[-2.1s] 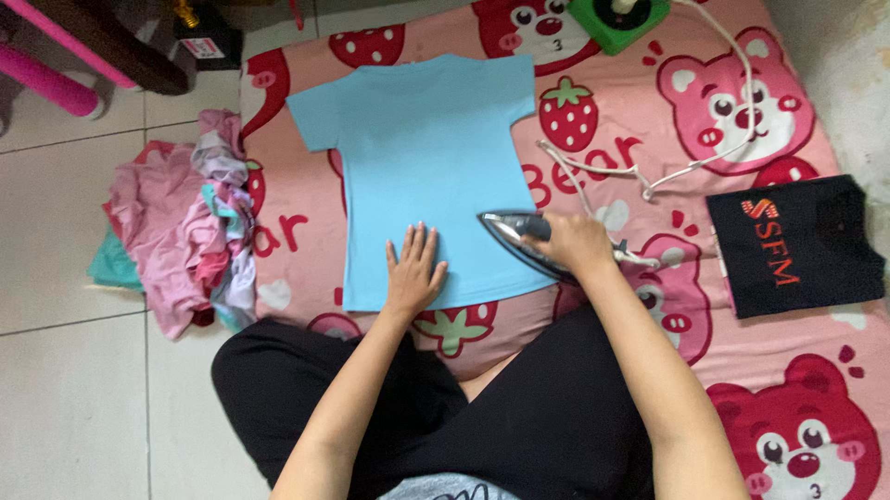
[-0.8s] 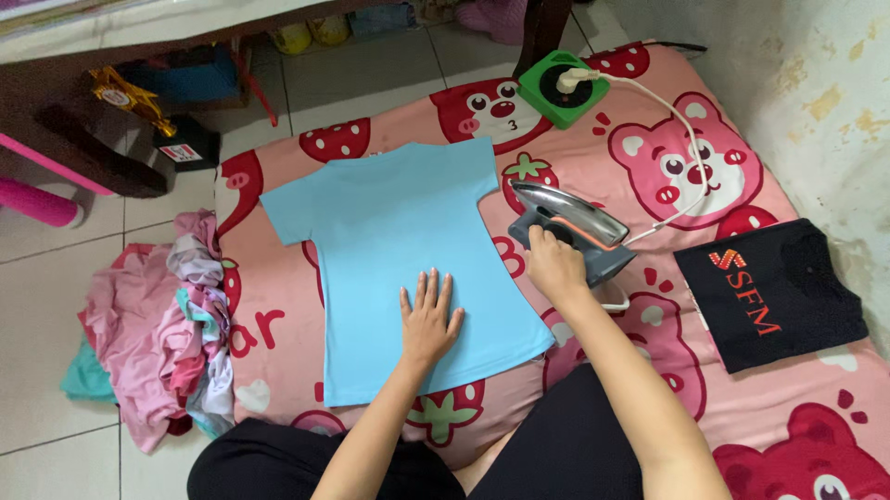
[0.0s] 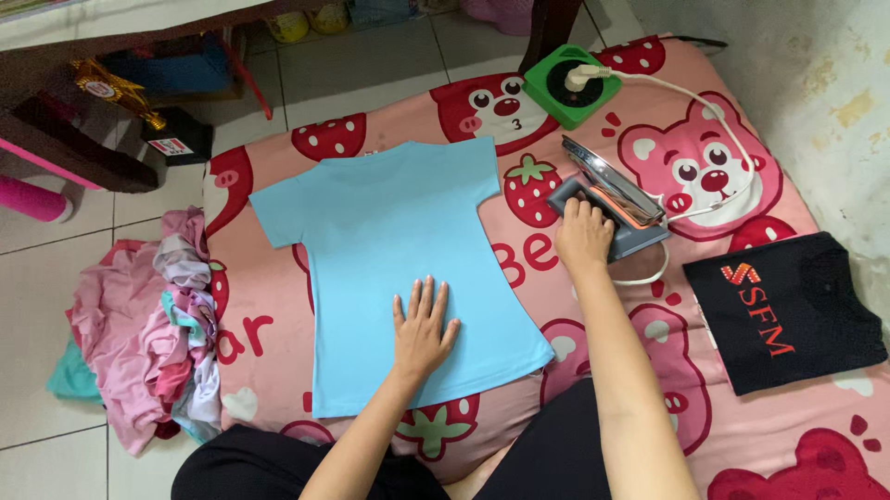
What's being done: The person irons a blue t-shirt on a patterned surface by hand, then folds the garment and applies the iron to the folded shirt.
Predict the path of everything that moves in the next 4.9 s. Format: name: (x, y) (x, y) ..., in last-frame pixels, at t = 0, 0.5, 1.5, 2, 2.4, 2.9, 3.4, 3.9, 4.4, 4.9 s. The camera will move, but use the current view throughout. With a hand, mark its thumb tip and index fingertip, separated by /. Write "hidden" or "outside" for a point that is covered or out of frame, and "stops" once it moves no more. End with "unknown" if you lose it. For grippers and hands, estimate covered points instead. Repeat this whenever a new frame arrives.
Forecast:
light blue t-shirt: (403, 271) (403, 271) (403, 271) (393, 298) (385, 292) (410, 290) (420, 295) (406, 286) (400, 288) (400, 302)
left hand: (456, 320)/(441, 283) (426, 332)/(408, 295) (353, 357)/(341, 339) (358, 355)/(341, 338) (352, 357)/(336, 344) (379, 363)/(359, 333) (340, 275)/(326, 251) (336, 247)/(320, 217) (336, 259)/(321, 230) (350, 329)/(338, 293)
right hand: (568, 222)/(573, 209) (555, 270)/(566, 229) (415, 312)/(407, 287) (299, 276)/(295, 260) (290, 262)/(291, 258) (372, 235)/(372, 221) (362, 232)/(369, 235) (362, 238)/(356, 204) (372, 247)/(371, 221) (372, 350)/(390, 349)

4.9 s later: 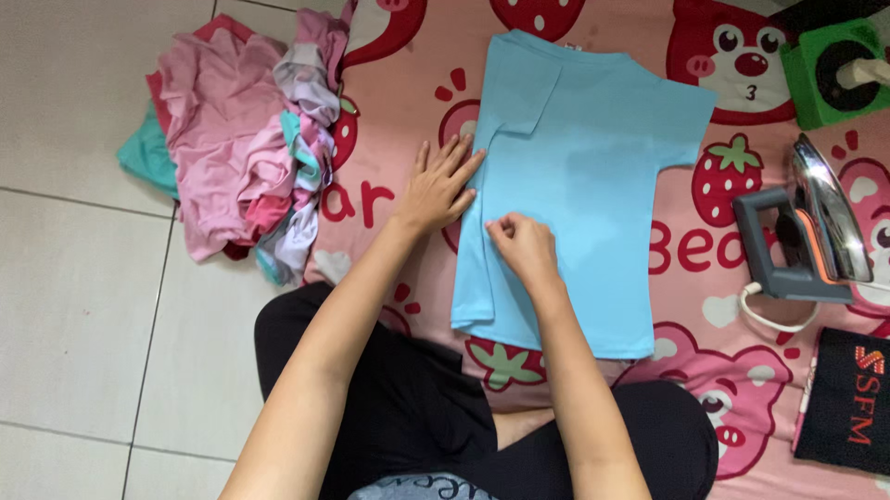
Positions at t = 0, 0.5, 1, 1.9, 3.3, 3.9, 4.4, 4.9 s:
light blue t-shirt: (570, 197) (579, 192) (588, 195) (583, 195) (544, 188) (540, 174) (542, 167) (555, 181)
left hand: (473, 192)/(480, 149) (469, 253)/(483, 204) (469, 288)/(488, 247) (531, 179)/(540, 140) (565, 94)/(548, 65) (554, 113)/(545, 67) (550, 228)/(553, 190) (539, 186)/(538, 149)
right hand: (487, 224)/(500, 229) (479, 267)/(497, 250) (487, 287)/(508, 274) (662, 172)/(689, 155) (569, 106)/(583, 84) (595, 204)/(600, 208) (556, 285)/(570, 268) (599, 227)/(602, 224)

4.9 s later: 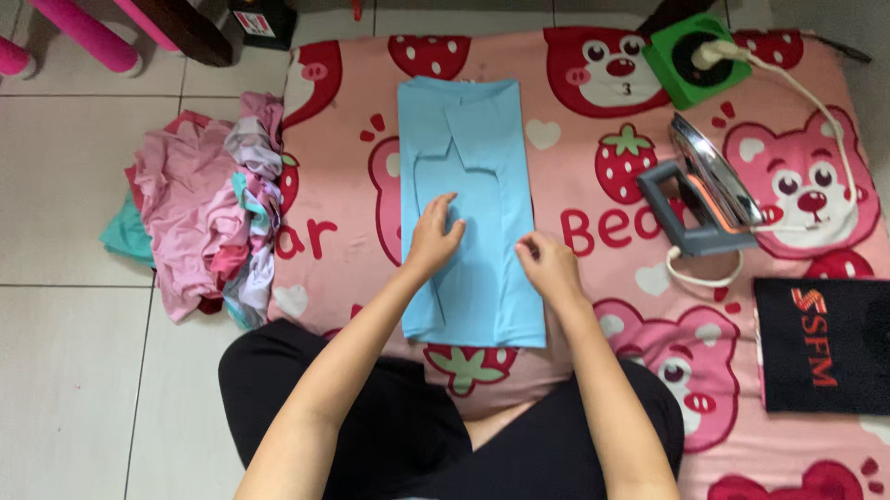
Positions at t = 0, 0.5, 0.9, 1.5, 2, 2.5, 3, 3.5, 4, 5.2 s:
light blue t-shirt: (470, 215) (475, 216) (470, 213) (459, 220) (459, 212) (456, 212) (458, 196) (456, 198) (453, 187) (449, 201)
left hand: (461, 222)/(454, 192) (451, 141)/(446, 110) (457, 116)/(451, 101) (445, 105)/(443, 89) (452, 151)/(454, 129) (495, 272)/(482, 252) (488, 292)/(480, 263) (476, 308)/(479, 286) (427, 266)/(414, 233) (416, 245)/(414, 224)
right hand: (518, 247)/(522, 244) (529, 123)/(529, 107) (518, 95)/(516, 86) (527, 90)/(525, 74) (509, 147)/(514, 123) (521, 226)/(513, 205) (526, 255)/(520, 228) (488, 268)/(497, 236) (453, 230)/(452, 215) (435, 121)/(452, 81)

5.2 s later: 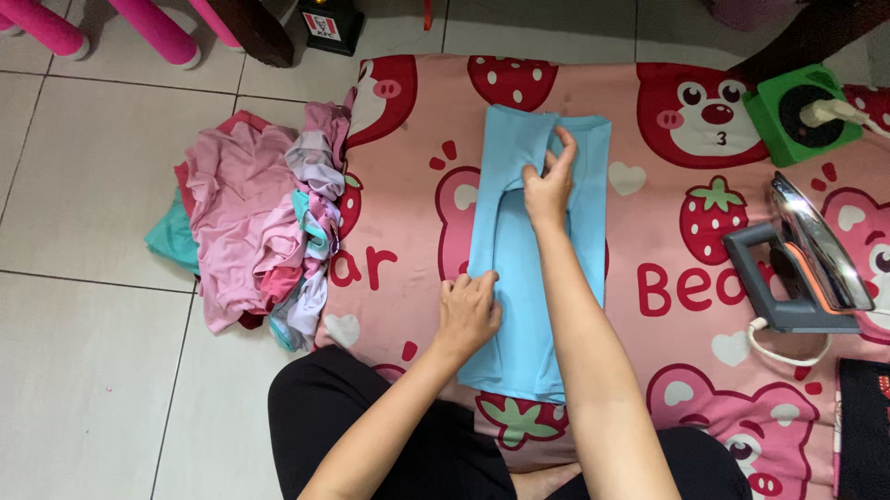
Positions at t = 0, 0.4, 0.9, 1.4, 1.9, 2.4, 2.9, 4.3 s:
left hand: (491, 301)/(494, 279) (509, 210)/(507, 174) (501, 167)/(493, 129) (493, 243)/(494, 200) (492, 342)/(490, 284) (504, 378)/(501, 322) (567, 344)/(571, 300) (564, 352)/(570, 305)
right hand: (530, 167)/(559, 129) (529, 180)/(560, 135) (533, 179)/(558, 139) (546, 213)/(566, 182) (549, 280)/(561, 251) (549, 320)/(555, 295) (660, 309)/(683, 282) (744, 287)/(769, 267)

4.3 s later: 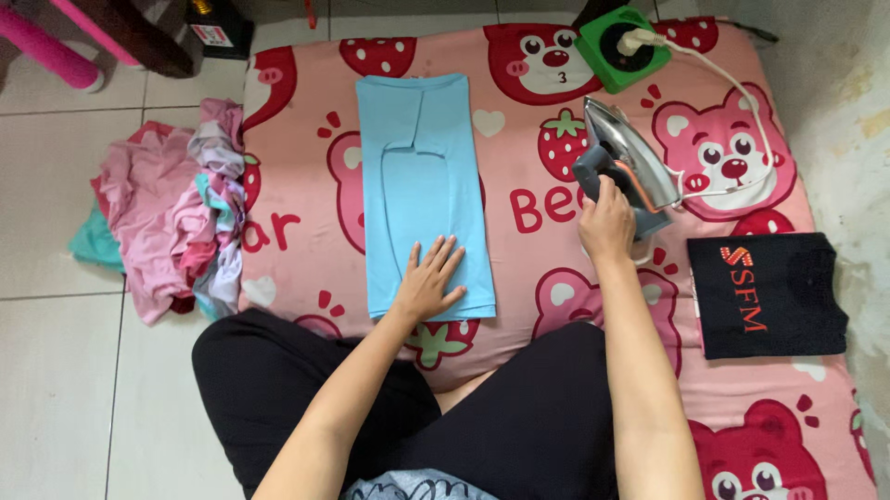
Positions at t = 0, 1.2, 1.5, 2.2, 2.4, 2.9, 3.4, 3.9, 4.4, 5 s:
gray corded clothes iron: (623, 169) (473, 283) (469, 243) (464, 285) (466, 279) (471, 248) (464, 277) (470, 237) (466, 268) (471, 193)
left hand: (463, 289)/(459, 247) (430, 307)/(424, 270) (432, 307)/(424, 269) (432, 311)/(424, 273) (432, 311)/(425, 274) (434, 309)/(426, 272) (433, 307)/(425, 270) (431, 303)/(424, 266) (440, 286)/(431, 247) (445, 287)/(435, 245)
right hand: (587, 198)/(600, 177) (477, 271)/(483, 268) (475, 228)/(482, 229) (468, 277)/(476, 280) (469, 269)/(476, 269) (474, 228)/(482, 231) (467, 267)/(474, 269) (471, 225)/(481, 225) (466, 259)/(479, 258) (470, 175)/(481, 176)

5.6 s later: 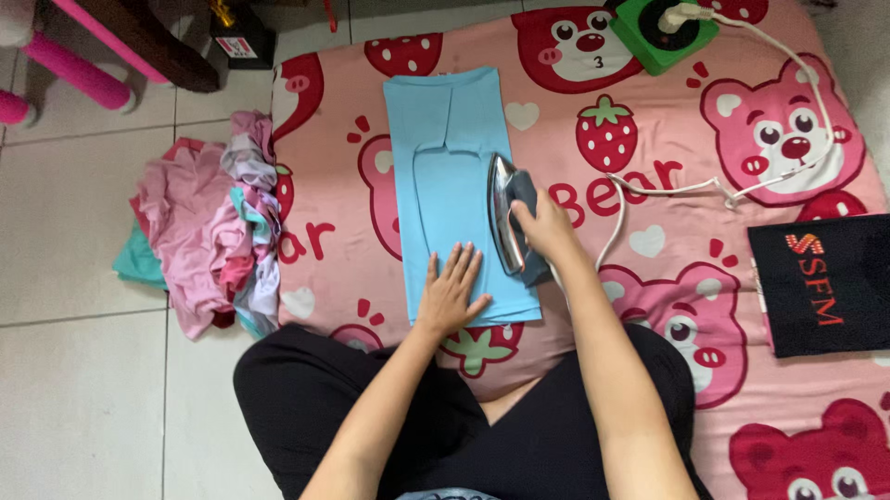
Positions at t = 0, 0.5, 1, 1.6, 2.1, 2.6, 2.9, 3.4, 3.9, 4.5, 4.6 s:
gray corded clothes iron: (516, 219) (517, 200) (530, 231) (503, 162) (500, 152) (503, 139) (501, 140) (491, 157) (479, 154) (473, 133) (473, 133)
left hand: (488, 296)/(476, 251) (487, 296)/(476, 251) (476, 256)/(458, 213) (460, 223)/(439, 185) stops
right hand: (514, 204)/(528, 202) (514, 185)/(526, 187) (523, 217)/(538, 218) (498, 143)/(513, 142) (497, 131)/(509, 134) (501, 116)/(515, 113) (498, 117)/(512, 123) (484, 137)/(500, 138) (473, 135)/(486, 135) (466, 110)/(482, 114) (464, 107)/(480, 112)

